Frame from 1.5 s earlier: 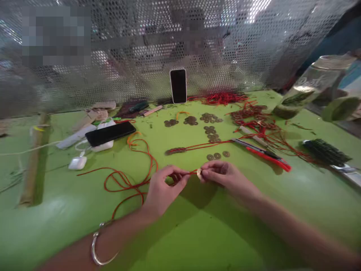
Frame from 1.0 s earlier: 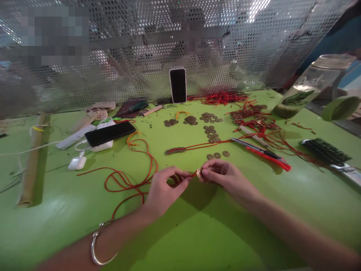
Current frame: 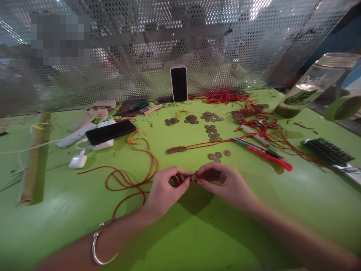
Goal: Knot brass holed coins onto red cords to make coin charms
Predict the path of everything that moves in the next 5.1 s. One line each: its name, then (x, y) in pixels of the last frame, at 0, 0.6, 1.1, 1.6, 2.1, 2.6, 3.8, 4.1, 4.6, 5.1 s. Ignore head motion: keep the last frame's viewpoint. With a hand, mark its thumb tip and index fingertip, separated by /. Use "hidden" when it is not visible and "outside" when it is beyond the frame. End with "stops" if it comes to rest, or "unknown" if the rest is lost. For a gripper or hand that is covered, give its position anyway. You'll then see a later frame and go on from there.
red knotting cord: (125, 182) (125, 182) (126, 182) (126, 182) (127, 181) (133, 185) (201, 159) (192, 164) (192, 182) (203, 182)
brass holed coin: (195, 178) (194, 178) (194, 178) (193, 178) (191, 177) (190, 177) (118, 187) (104, 191) (121, 201) (121, 201)
left hand: (190, 179)/(193, 178) (190, 181)/(192, 182) (190, 181)/(193, 180) (193, 179)/(193, 181) (190, 179)/(191, 182) (187, 179)/(186, 184) (115, 184)/(111, 190) (104, 188)/(96, 195) (119, 178)/(118, 168) (179, 84)/(169, 80)
right hand: (198, 184)/(195, 177) (198, 180)/(195, 177) (196, 182)/(193, 176) (196, 181)/(192, 177) (195, 178)/(192, 177) (207, 171)/(205, 167) (308, 126)/(310, 124) (284, 137)/(281, 134) (263, 157)/(264, 154) (254, 155)/(251, 158)

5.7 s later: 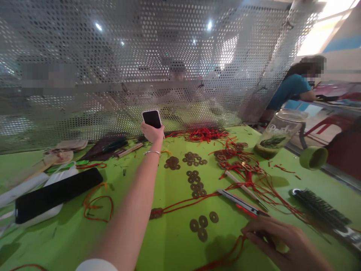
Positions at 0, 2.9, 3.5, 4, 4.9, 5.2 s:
red knotting cord: (228, 257) outside stops
white earbud case: hidden (13, 240) (27, 235) (23, 234) outside outside
right hand: (247, 234)/(243, 238) (31, 236)/(25, 229) (24, 249)/(26, 236) (17, 252)/(27, 220) (135, 222)/(127, 218) (245, 222)/(231, 214)

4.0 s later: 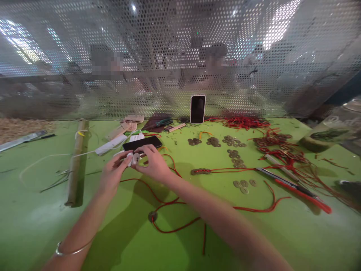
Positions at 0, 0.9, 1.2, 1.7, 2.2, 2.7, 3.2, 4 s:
red knotting cord: (189, 224) (189, 224) (189, 224) (216, 206) (190, 208) (210, 207) (213, 206) (223, 207)
white earbud case: (133, 159) (119, 173) stops
left hand: (131, 157)/(131, 152) (124, 173)/(124, 169) (149, 219)/(158, 212) (141, 216)/(146, 210) (260, 203)/(254, 196) (274, 190)/(274, 194) (278, 194)/(275, 193) (292, 191)/(290, 190)
right hand: (135, 166)/(135, 152) (205, 161)/(198, 159) (282, 185)/(267, 180) (289, 195)/(275, 188) (294, 198)/(286, 193) (289, 194)/(281, 192) (290, 194)/(285, 192) (296, 190)/(289, 188)

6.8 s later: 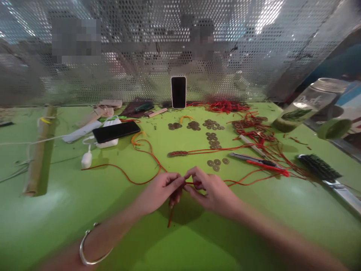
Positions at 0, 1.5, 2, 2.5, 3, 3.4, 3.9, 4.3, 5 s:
red knotting cord: (234, 182) (234, 180) (233, 180) (231, 181) (231, 179) (231, 179) (231, 180) (188, 186) (193, 185)
brass holed coin: (184, 183) (187, 183) (185, 186) (184, 197) (184, 188) (186, 188) (182, 188) (179, 185) (177, 183)
left hand: (187, 179)/(183, 192) (185, 188)/(184, 189) (188, 194)/(188, 193) (182, 200)/(176, 209) (184, 187)/(180, 199) (185, 186)/(185, 198) (187, 190)/(183, 201) (183, 186)/(176, 197) (182, 184)/(172, 196)
right hand: (187, 188)/(185, 180) (198, 186)/(195, 189) (195, 189)/(194, 192) (193, 197)/(192, 199) (195, 192)/(194, 194) (196, 190)/(196, 195) (192, 191)/(189, 190) (196, 186)/(190, 185) (199, 182)/(202, 186)

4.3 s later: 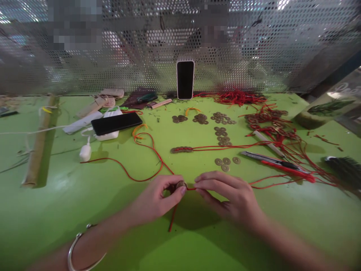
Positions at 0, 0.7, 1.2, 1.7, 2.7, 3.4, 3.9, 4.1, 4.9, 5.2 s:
red knotting cord: (193, 188) (198, 188) (217, 172) (216, 204) (201, 181) (202, 189) stops
brass holed coin: (182, 186) (180, 185) (169, 174) (186, 212) (178, 189) (186, 198) (187, 198) (186, 197) (184, 198) (183, 198)
brass holed coin: (226, 161) (226, 161) (226, 161) (226, 161) (226, 161) (226, 161) (225, 159) (224, 159) (212, 165) (207, 172)
left hand: (187, 188)/(179, 200) (186, 186)/(174, 199) (174, 176)/(166, 189) (189, 215)/(188, 223) (179, 189)/(182, 197) (188, 201)/(190, 209) (189, 200)/(190, 209) (189, 200)/(190, 210) stops
right hand: (202, 190)/(195, 188) (206, 186)/(209, 190) outside/(360, 134) (231, 171)/(232, 178) (218, 170)/(218, 173) (222, 161)/(220, 156) (219, 161)/(220, 159) (219, 161)/(219, 162) (214, 165)/(224, 164) (210, 173)/(217, 171)

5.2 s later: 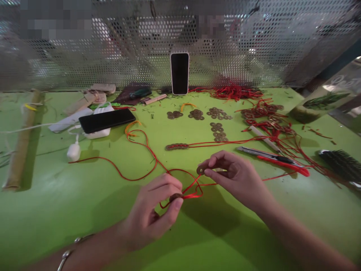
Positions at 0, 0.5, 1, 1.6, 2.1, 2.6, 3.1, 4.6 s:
red knotting cord: (196, 187) (196, 186) (196, 188) (194, 192) (203, 179) (192, 205) (190, 214) (186, 210)
brass holed coin: (176, 197) (175, 196) (177, 201) (181, 199) (178, 192) (177, 183) (181, 189) (177, 183)
brass holed coin: (201, 170) (200, 173) (199, 173) (195, 184) (194, 185) (192, 186) (191, 187) (187, 182)
left hand: (180, 198)/(182, 208) (178, 195)/(182, 207) (182, 200)/(184, 208) (183, 198)/(187, 204) (178, 192)/(182, 198) (181, 185)/(183, 189) (183, 190)/(187, 196) (182, 184)/(184, 192)
right hand: (205, 171)/(212, 168) (202, 177)/(208, 169) (200, 177)/(203, 170) (197, 188)/(200, 184) unknown

